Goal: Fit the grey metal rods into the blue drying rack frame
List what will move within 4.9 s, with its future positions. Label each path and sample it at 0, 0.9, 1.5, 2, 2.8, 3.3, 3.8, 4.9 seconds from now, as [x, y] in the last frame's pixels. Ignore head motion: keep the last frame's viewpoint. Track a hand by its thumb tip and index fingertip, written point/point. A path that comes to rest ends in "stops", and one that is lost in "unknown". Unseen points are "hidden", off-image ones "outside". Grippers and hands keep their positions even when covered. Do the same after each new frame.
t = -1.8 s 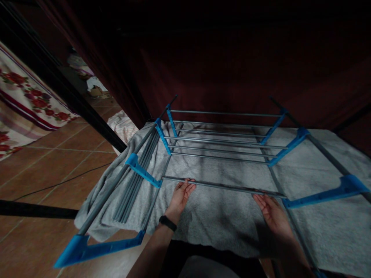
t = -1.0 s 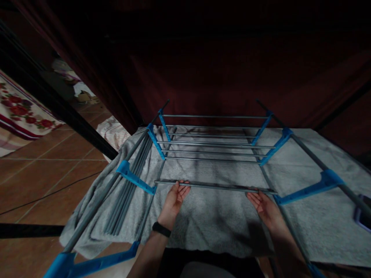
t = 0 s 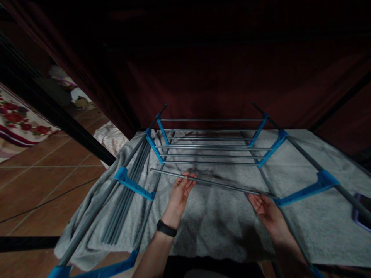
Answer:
grey metal rod: [212, 183] [206, 178] [195, 174] [187, 170] [184, 157] [209, 132] [223, 162] [206, 179]
left hand: [189, 176]/[186, 175] [196, 173]/[192, 171] [205, 176]/[201, 173] [213, 179]/[207, 175] [202, 168]/[196, 160] [194, 170]/[194, 165] [203, 174]/[207, 170] [189, 184]/[200, 179]

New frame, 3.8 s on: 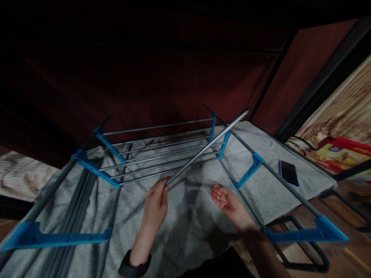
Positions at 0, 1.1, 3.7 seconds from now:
grey metal rod: [184, 168] [174, 189] [186, 202]
left hand: [166, 187]/[170, 181] [155, 202]/[167, 191] [140, 215]/[142, 210]
right hand: [215, 190]/[216, 187] [222, 177]/[222, 174] [223, 195]/[222, 198]

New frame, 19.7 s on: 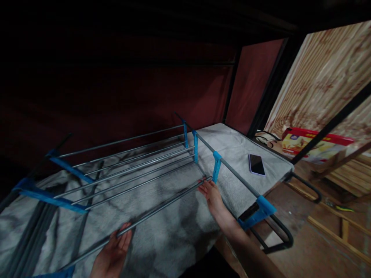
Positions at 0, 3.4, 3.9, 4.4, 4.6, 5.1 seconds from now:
right hand: [203, 180]/[206, 183] [194, 183]/[196, 184] [194, 184]/[196, 184] stops

